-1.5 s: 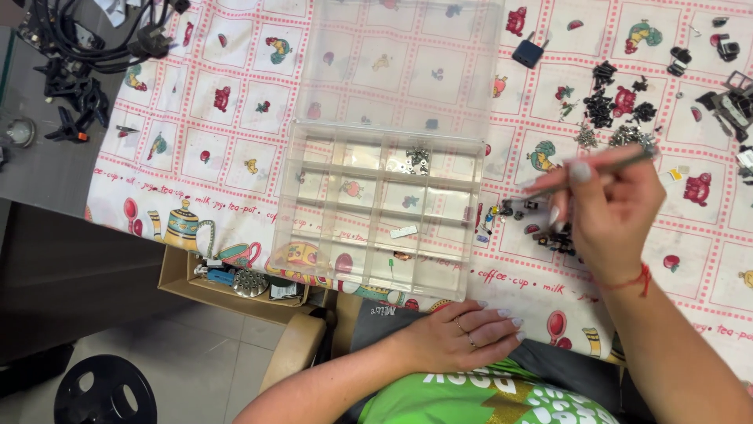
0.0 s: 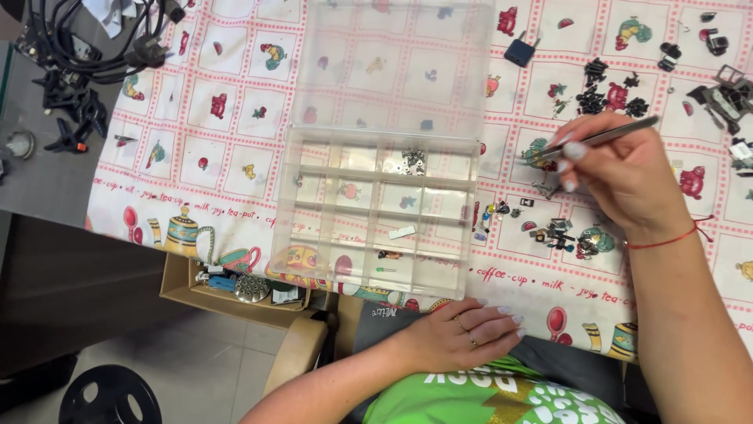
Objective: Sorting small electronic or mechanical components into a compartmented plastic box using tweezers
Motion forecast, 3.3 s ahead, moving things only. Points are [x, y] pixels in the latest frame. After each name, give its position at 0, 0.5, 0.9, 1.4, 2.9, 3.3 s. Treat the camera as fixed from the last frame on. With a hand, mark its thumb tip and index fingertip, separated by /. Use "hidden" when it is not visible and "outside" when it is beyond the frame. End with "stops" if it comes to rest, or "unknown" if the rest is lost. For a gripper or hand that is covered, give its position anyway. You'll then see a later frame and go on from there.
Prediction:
metal tweezers: [594, 140] [553, 153] [542, 161] [540, 164] [457, 259] [664, 266]
tiny black component: hidden hidden [500, 206] [502, 206] [390, 275] [390, 275]
right hand: [568, 153]/[568, 145] [540, 178]/[536, 148] [530, 178]/[533, 166] [532, 176]/[536, 168] [447, 266]/[452, 260] [631, 232]/[569, 212]

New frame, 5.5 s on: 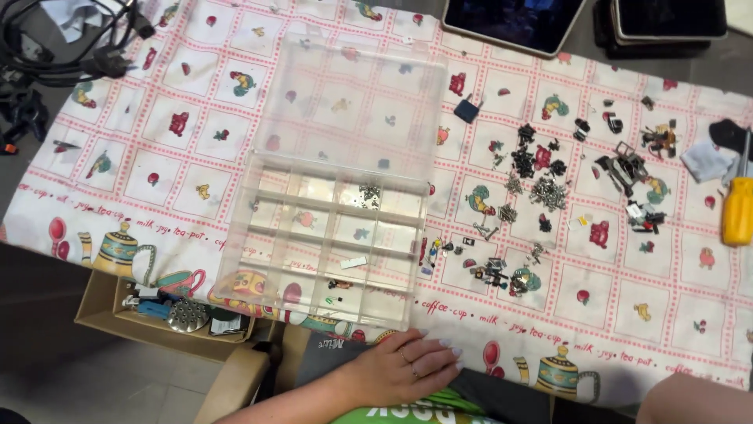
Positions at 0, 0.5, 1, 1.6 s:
metal tweezers: hidden [593, 229] [473, 209] [469, 218]

